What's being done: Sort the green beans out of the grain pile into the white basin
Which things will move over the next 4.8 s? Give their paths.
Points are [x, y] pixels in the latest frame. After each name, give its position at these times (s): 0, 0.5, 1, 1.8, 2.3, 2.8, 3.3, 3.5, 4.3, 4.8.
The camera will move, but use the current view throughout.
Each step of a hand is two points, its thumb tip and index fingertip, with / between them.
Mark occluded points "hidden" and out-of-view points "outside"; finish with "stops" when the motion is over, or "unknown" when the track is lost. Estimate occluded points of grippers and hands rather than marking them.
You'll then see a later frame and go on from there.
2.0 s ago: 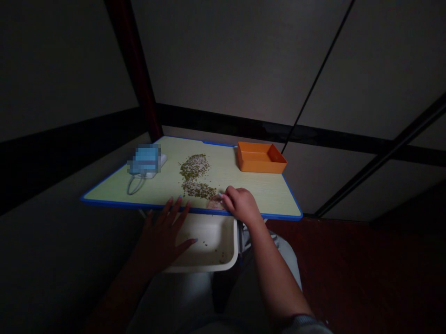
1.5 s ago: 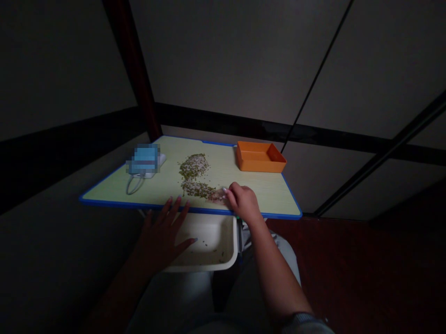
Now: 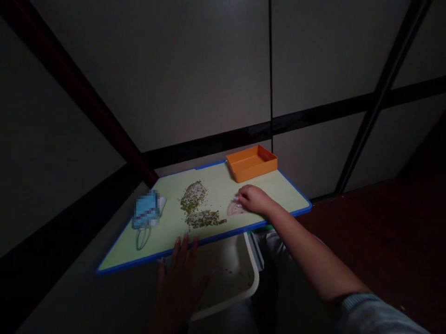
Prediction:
pink translucent plastic protractor: [236, 208] [234, 208] [227, 215] [236, 214] [235, 217] [235, 220] [234, 221] [232, 221] [228, 219] [234, 215]
right hand: [237, 199]/[242, 202] [235, 198]/[241, 203] [228, 206]/[233, 210] [234, 205]/[245, 208] [234, 207]/[245, 210] [233, 211]/[244, 213] [232, 212]/[244, 214] [231, 212]/[242, 214] [227, 211]/[238, 215] [233, 205]/[242, 210]

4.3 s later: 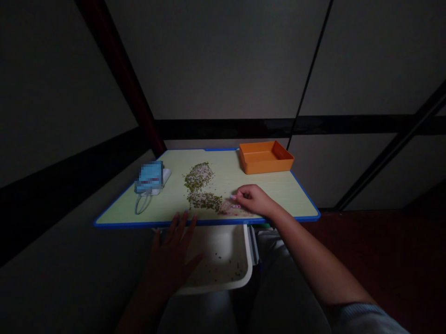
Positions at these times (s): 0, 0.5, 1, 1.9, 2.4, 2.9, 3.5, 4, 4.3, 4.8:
pink translucent plastic protractor: [231, 207] [237, 204] [242, 200] [239, 203] [243, 203] [241, 204] stops
right hand: [232, 199]/[242, 205] [239, 194]/[247, 202] [245, 190]/[252, 197] [241, 193]/[248, 200] [244, 194]/[253, 201] [242, 195]/[251, 201] stops

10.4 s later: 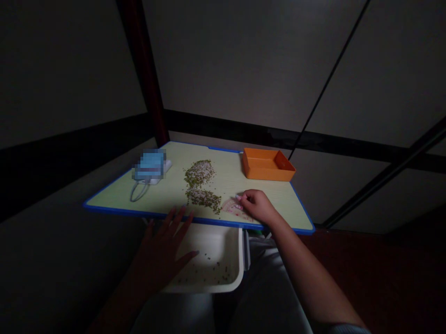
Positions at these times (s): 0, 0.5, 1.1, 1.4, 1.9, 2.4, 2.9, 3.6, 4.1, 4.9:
pink translucent plastic protractor: [234, 207] [238, 202] [235, 194] [234, 196] [233, 200] [232, 201] [233, 204] [236, 207] [239, 211] [239, 211]
right hand: [238, 198]/[244, 207] [243, 193]/[248, 202] [232, 186]/[242, 191] [232, 188]/[242, 193] [231, 193]/[240, 197] [230, 194]/[238, 199] [230, 196]/[239, 199] [232, 199]/[242, 201] [234, 203]/[247, 204] [237, 204]/[248, 205]

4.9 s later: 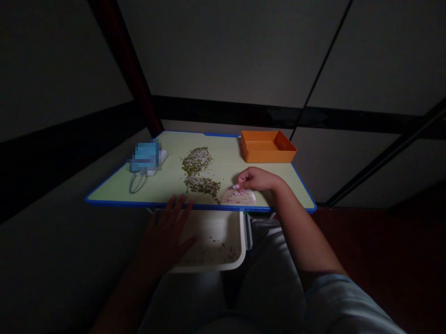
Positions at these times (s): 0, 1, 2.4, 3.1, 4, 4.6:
pink translucent plastic protractor: [238, 196] [236, 196] [237, 197] [235, 197] [237, 187] [233, 195]
right hand: [236, 189]/[247, 189] [234, 189]/[244, 191] [234, 191]/[244, 192] [232, 192]/[242, 193] [235, 179]/[245, 183] [230, 188]/[240, 190]

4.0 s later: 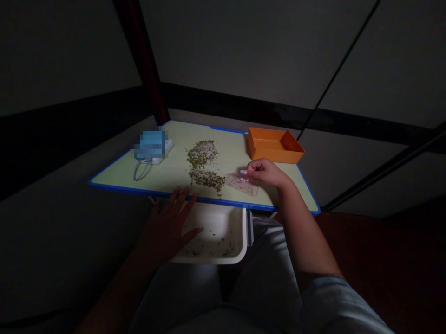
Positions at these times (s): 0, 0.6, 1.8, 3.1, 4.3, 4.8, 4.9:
pink translucent plastic protractor: [242, 183] [237, 191] [238, 193] [245, 181] [238, 191] [242, 193] [241, 192]
right hand: [241, 175]/[250, 180] [235, 184]/[244, 187] [235, 187]/[245, 189] [245, 173]/[255, 179] [235, 184]/[244, 188] [239, 186]/[249, 188] [239, 185]/[249, 187]

